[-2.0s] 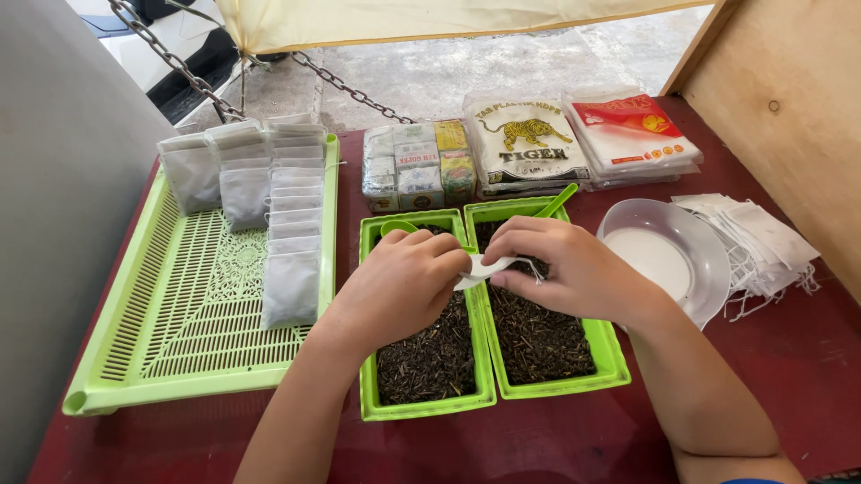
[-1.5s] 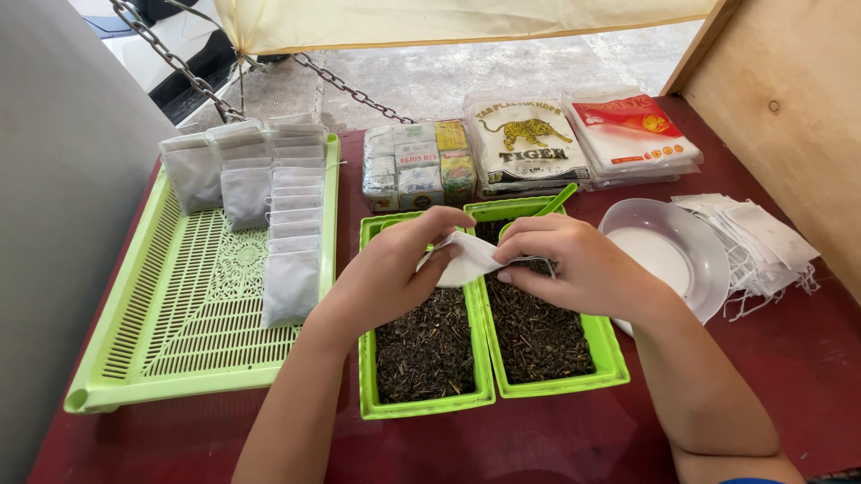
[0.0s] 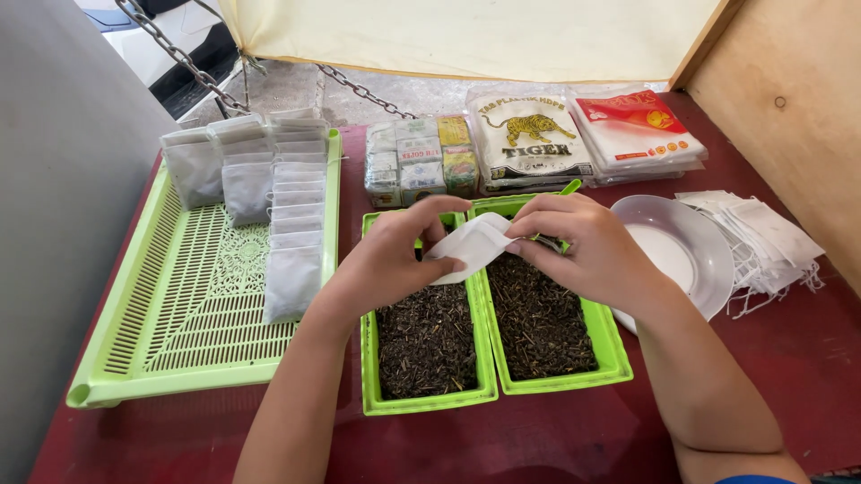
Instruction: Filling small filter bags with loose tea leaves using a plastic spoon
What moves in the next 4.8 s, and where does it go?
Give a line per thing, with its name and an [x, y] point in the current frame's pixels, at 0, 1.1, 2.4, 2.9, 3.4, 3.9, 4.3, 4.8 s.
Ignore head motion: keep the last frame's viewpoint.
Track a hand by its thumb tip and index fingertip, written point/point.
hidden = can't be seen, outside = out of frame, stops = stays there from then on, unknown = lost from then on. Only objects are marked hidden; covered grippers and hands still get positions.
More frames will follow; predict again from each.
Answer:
green plastic spoon: [562, 194] [562, 194] [562, 194] [562, 194] [532, 216] [514, 215] [500, 234] [496, 255]
left hand: [456, 269]/[470, 208] [500, 270]/[462, 171] [484, 275]/[478, 184] [486, 270]/[468, 178] stops
right hand: [513, 243]/[510, 246] [481, 263]/[479, 261] [556, 226]/[544, 205] [556, 211]/[547, 192] [554, 217]/[546, 198] [521, 197]/[521, 196] [509, 214]/[500, 203] [504, 227]/[504, 222]

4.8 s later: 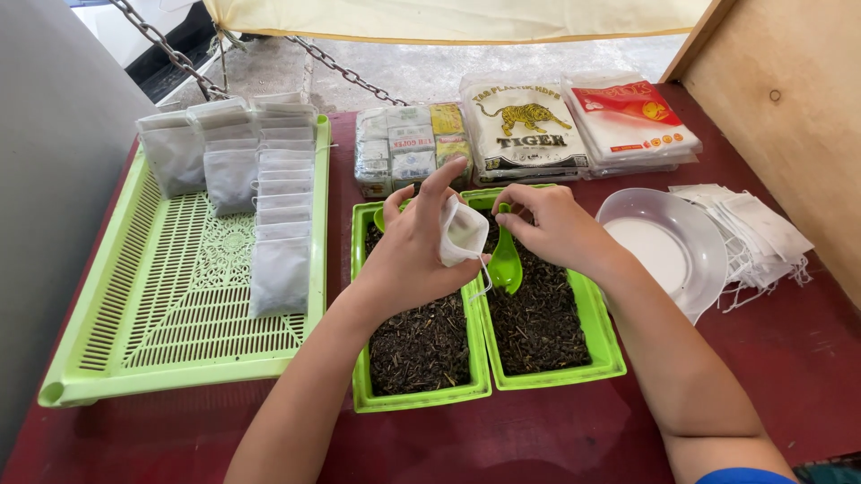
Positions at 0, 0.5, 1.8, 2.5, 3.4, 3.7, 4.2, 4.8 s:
white drawstring filter bag: [464, 237] [464, 235] [466, 244] [458, 234] [465, 254] stops
green plastic spoon: [504, 255] [508, 262] [531, 191] [555, 205] [513, 265] [510, 266] [511, 270] [547, 221]
left hand: [481, 261]/[464, 166] [483, 262]/[465, 167] [480, 272]/[471, 175] [484, 254]/[460, 166] [483, 280]/[464, 195] [485, 283]/[470, 198] stops
right hand: [499, 219]/[499, 214] [501, 223]/[505, 221] [590, 147]/[580, 140] [619, 186]/[613, 190] [514, 227]/[511, 220] [512, 232]/[501, 227] [513, 231]/[500, 230] [584, 161]/[578, 161]

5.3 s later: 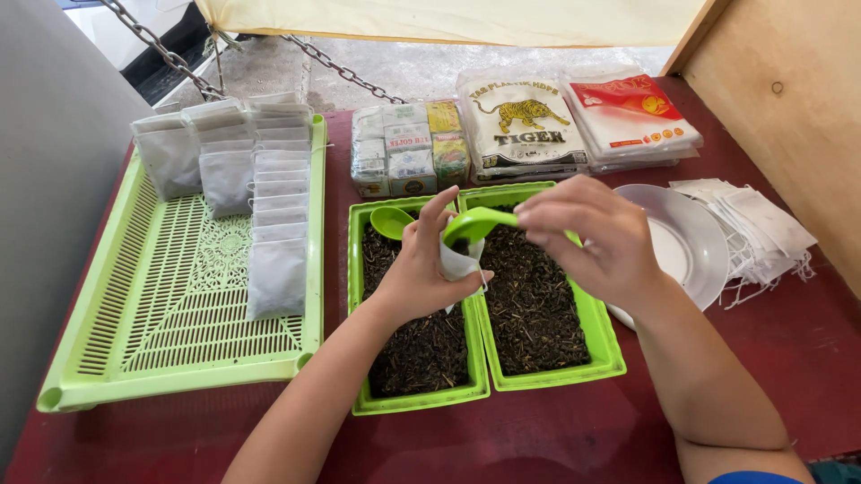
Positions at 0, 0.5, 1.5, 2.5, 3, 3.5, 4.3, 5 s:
white drawstring filter bag: [461, 261] [451, 247] [456, 250] stops
green plastic spoon: [490, 221] [542, 288] [538, 266] [525, 310] [538, 262] [526, 209] [537, 242] [517, 314]
left hand: [480, 278]/[452, 193] [479, 259]/[448, 187] [478, 268]/[452, 191] [479, 271]/[456, 193] [479, 272]/[456, 194] [480, 280]/[460, 199] [478, 271]/[461, 199] [479, 272]/[460, 196]
right hand: [519, 235]/[516, 225] [551, 245]/[540, 249] [554, 239]/[542, 243] [521, 270]/[499, 277] [552, 212]/[543, 214] [576, 158]/[570, 159] [568, 222]/[569, 225] [517, 288]/[515, 290]

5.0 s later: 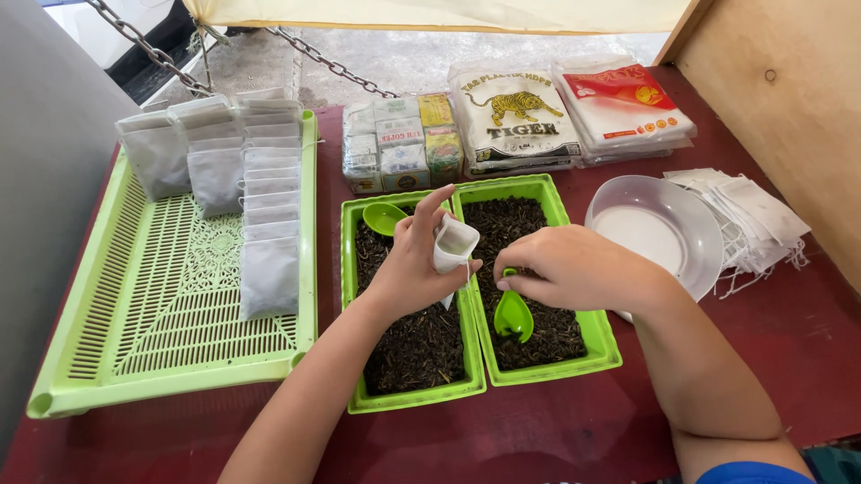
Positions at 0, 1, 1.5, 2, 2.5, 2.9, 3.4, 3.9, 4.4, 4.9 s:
green plastic spoon: [511, 308] [534, 249] [517, 203] [506, 205] [503, 205] [500, 205] [495, 204] [497, 202] [528, 283] [510, 320]
right hand: [511, 282]/[509, 285] [556, 204]/[543, 208] [567, 153]/[562, 150] [553, 169]/[549, 165] [547, 178]/[546, 173] [543, 178]/[541, 174] [534, 185]/[529, 184] [537, 205]/[530, 198] [538, 253]/[531, 256] [497, 287]/[508, 288]

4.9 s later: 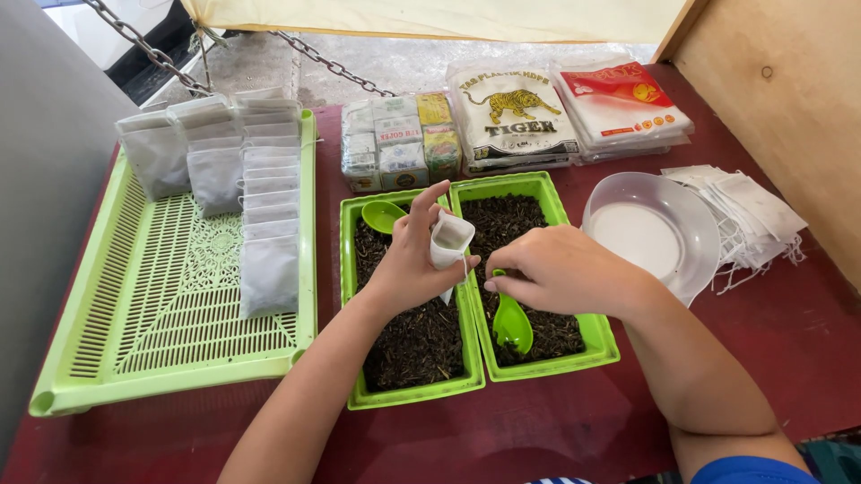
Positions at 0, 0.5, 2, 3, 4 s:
green plastic spoon: [509, 316] [516, 288] [546, 286] [525, 301] [524, 236]
right hand: [496, 283]/[507, 285] [520, 238]/[505, 244] [545, 259]/[538, 261] [510, 270]/[512, 275] [547, 169]/[540, 181]

